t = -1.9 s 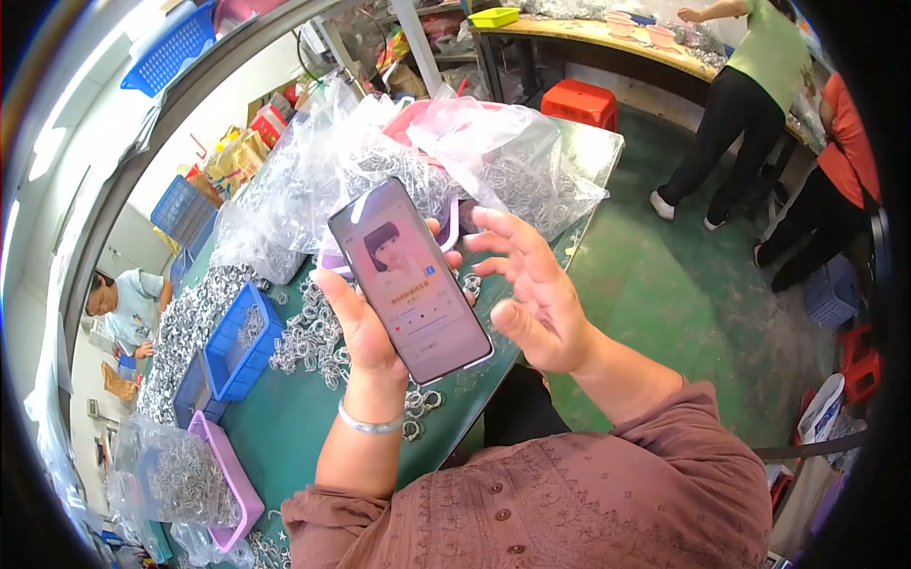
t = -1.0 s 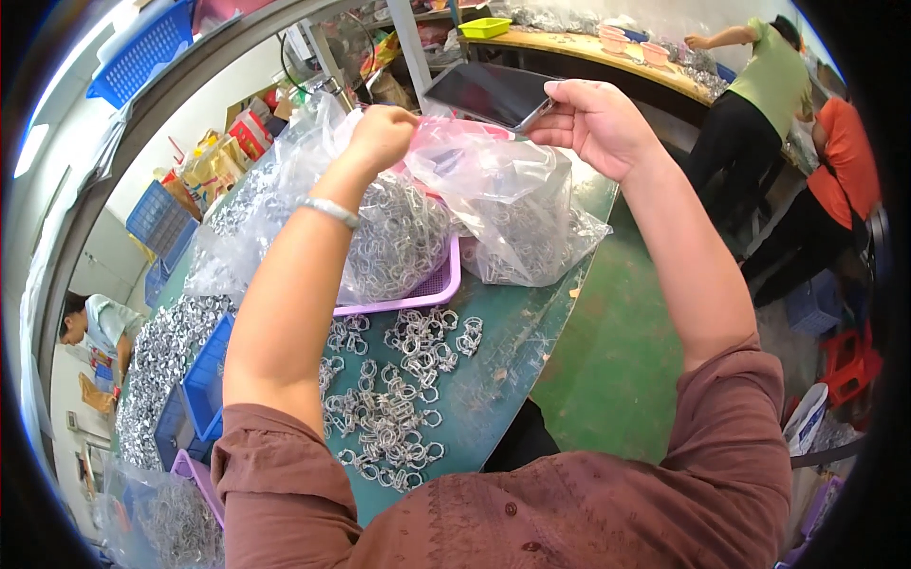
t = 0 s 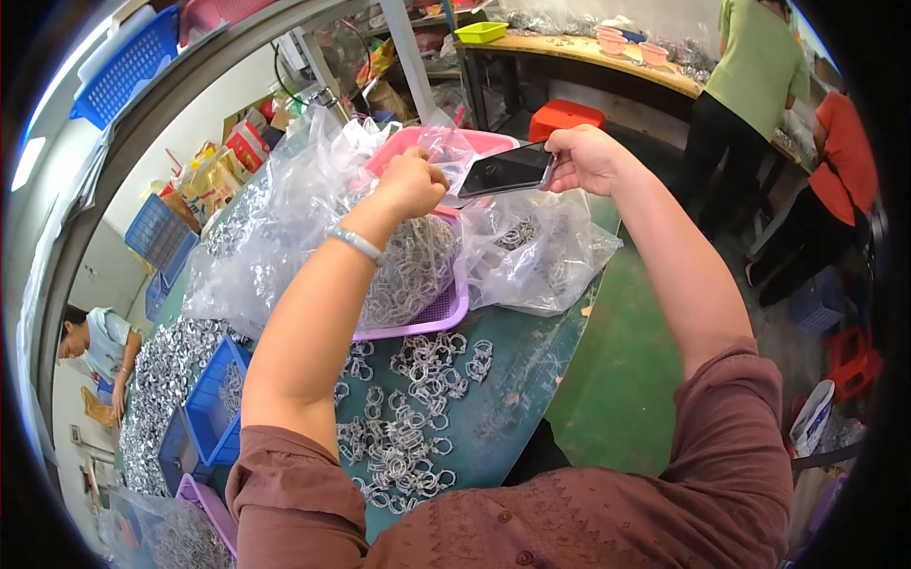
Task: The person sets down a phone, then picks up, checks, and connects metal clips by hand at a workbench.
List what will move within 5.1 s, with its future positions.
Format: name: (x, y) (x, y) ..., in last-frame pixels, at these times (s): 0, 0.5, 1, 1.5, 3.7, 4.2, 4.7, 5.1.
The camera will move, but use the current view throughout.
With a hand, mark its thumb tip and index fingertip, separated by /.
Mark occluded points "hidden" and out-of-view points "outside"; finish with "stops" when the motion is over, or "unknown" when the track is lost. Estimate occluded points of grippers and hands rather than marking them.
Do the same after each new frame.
black smartphone: (507, 169) (498, 160) (404, 161) hidden hidden hidden hidden hidden
slumped clear plastic bag of metal parts: (530, 248) (544, 246) (496, 256) (494, 260) (537, 234) stops
left hand: (439, 181)/(446, 176) (461, 168)/(466, 159) (447, 175)/(453, 160) (454, 182)/(464, 170) outside outside unknown
right hand: (547, 144)/(542, 155) (527, 144)/(519, 153) (428, 142)/(412, 150) (430, 182)/(430, 180) unknown

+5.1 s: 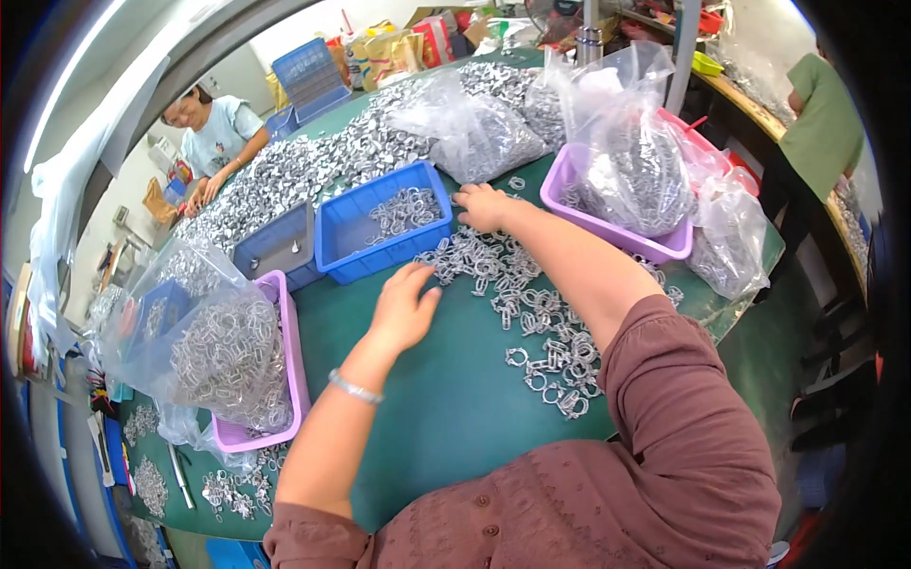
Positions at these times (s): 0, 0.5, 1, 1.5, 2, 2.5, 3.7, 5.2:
left hand: (435, 290)/(431, 264) (469, 319)/(460, 306) (440, 288)/(435, 263) (451, 285)/(446, 277) (467, 320)/(458, 305) (468, 352)/(458, 327) (434, 381)/(427, 351) (445, 394)/(438, 370)
right hand: (458, 220)/(455, 201) (476, 281)/(468, 270) (471, 217)/(470, 207) (475, 204)/(470, 201) (480, 233)/(485, 212) (486, 301)/(473, 265) (643, 102)/(639, 96) (569, 201)/(553, 199)

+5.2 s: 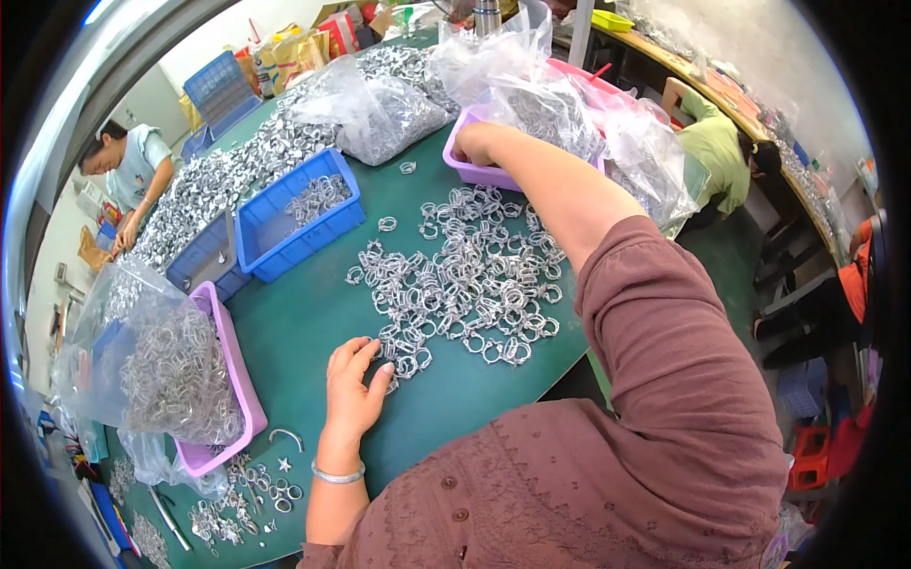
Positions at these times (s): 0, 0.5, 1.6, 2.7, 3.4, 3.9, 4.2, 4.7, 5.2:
silver ring-shaped metal clip: hidden hidden hidden (360, 301) (307, 297) stops
left hand: (388, 368)/(376, 345) (389, 368)/(378, 345) (378, 358)/(376, 346) (376, 325)/(339, 285) (303, 316)/(288, 290) (297, 315)/(297, 288) (290, 317)/(293, 291) (292, 312)/(297, 297) (291, 317)/(282, 287)
right hand: (481, 159)/(465, 161) (479, 149)/(471, 145) (444, 254)/(442, 245) (377, 311)/(351, 278) (324, 300)/(308, 278) (326, 305)/(318, 287) (328, 305)/(316, 290) (328, 297)/(317, 289) (327, 298)/(315, 277)

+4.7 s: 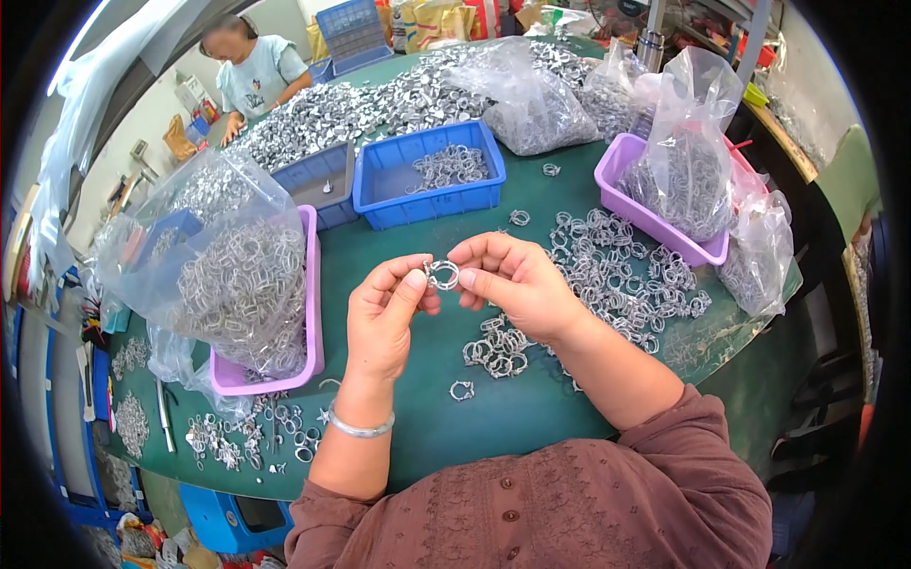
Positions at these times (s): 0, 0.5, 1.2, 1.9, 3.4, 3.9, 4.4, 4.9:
silver ring-shaped metal clip: (443, 275) (445, 271) (448, 270) (434, 269) (445, 316) (457, 328) stops
silver ring-shaped metal clip: hidden hidden hidden hidden (457, 286) (481, 293) stops
left hand: (417, 274)/(425, 260) (419, 279)/(418, 245) (442, 293)/(424, 241) (425, 281)/(440, 248) (430, 274)/(463, 269) (448, 277)/(483, 286) (449, 283)/(484, 288) (451, 284)/(483, 294)
right hand: (465, 273)/(453, 260) (466, 275)/(460, 248) (474, 281)/(467, 232) (495, 261)/(482, 235) (492, 298)/(480, 266) (489, 310)/(488, 278) (496, 311)/(496, 279) (500, 311)/(501, 280)

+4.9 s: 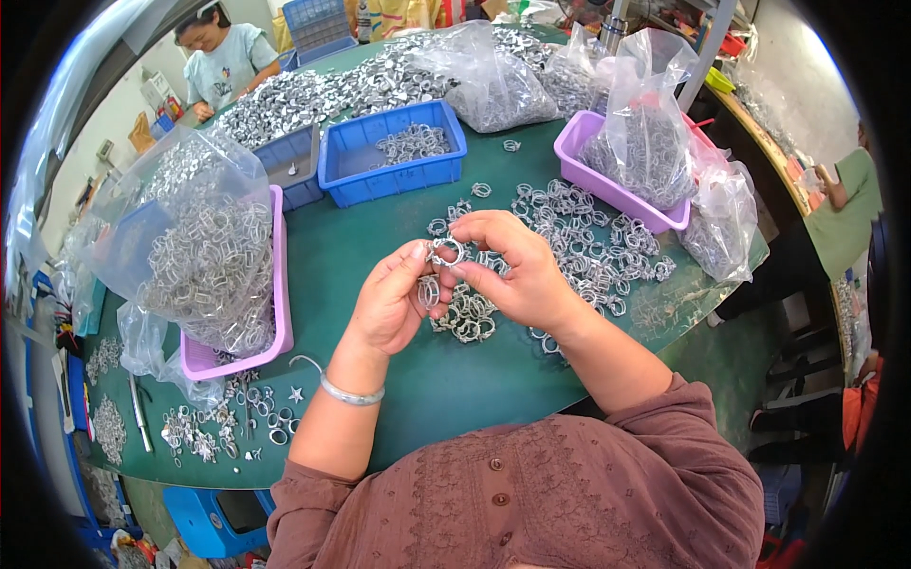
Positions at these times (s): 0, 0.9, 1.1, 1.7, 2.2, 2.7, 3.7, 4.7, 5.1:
handful of darker metal clips: (464, 313) (464, 313) (464, 313) (464, 313) (464, 313) (445, 320) (477, 319) stops
silver ring-shaped metal clip: (428, 290) (424, 296) (430, 292) (429, 285) (428, 279) (384, 266) (426, 298) (438, 308) (434, 311)
silver ring-shaped metal clip: (446, 252) (450, 257) (455, 256) (461, 256) (432, 247) (378, 250) hidden hidden hidden
left hand: (416, 244)/(448, 254) (422, 242)/(451, 261) (434, 253)/(457, 250) (450, 272)/(458, 236) (408, 245)/(442, 235) (368, 228)/(395, 209) (444, 260)/(451, 263) (458, 276)/(459, 287) (452, 274)/(454, 289)
right hand: (465, 269)/(465, 237) (472, 270)/(468, 242) (475, 264)/(471, 241) (483, 267)/(479, 222) (491, 269)/(484, 244) (453, 330)/(445, 305) (479, 291)/(476, 260) (480, 304)/(472, 271) (497, 285)/(489, 256)

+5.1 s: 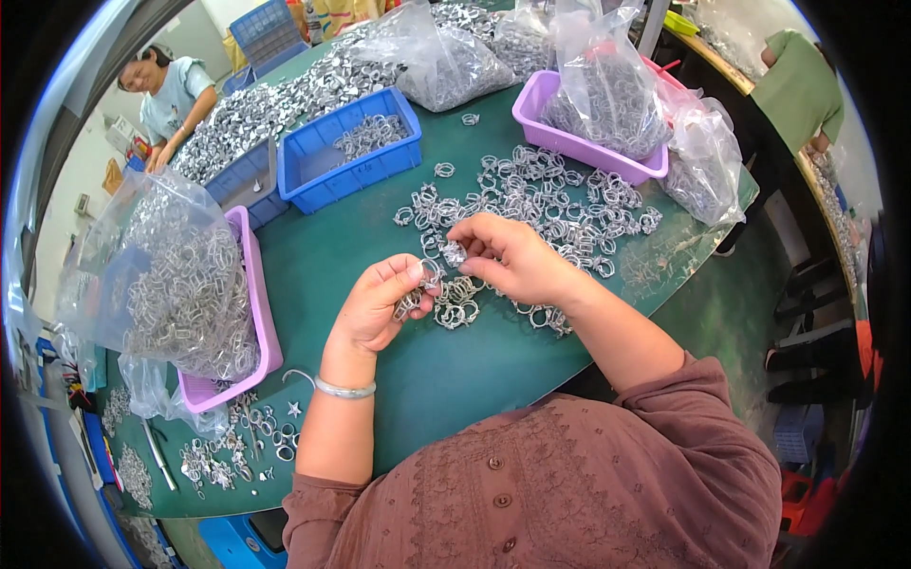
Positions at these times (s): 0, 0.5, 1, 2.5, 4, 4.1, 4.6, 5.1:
silver ring-shaped metal clip: (407, 304) (399, 303) (407, 298) (413, 301) (358, 278) (358, 280) (384, 286) (401, 294)
silver ring-shaped metal clip: (428, 272) (420, 271) (431, 253) (436, 251) (358, 262) (357, 263) (387, 272) hidden
silver ring-shaped metal clip: hidden hidden hidden hidden hidden hidden (416, 222) (432, 243)
left hand: (419, 263)/(425, 278) (393, 255)/(422, 260) (406, 247)/(434, 256) (413, 254)/(434, 267) (343, 235)/(364, 231) (342, 234)/(364, 231) (383, 240)/(396, 239) (407, 247)/(415, 257)
right hand: (469, 266)/(455, 237) (442, 287)/(415, 254) (445, 266)/(439, 240) (455, 256)/(441, 237) (419, 202)/(419, 187) (420, 208)/(419, 188) (426, 232)/(414, 213) (444, 259)/(429, 230)

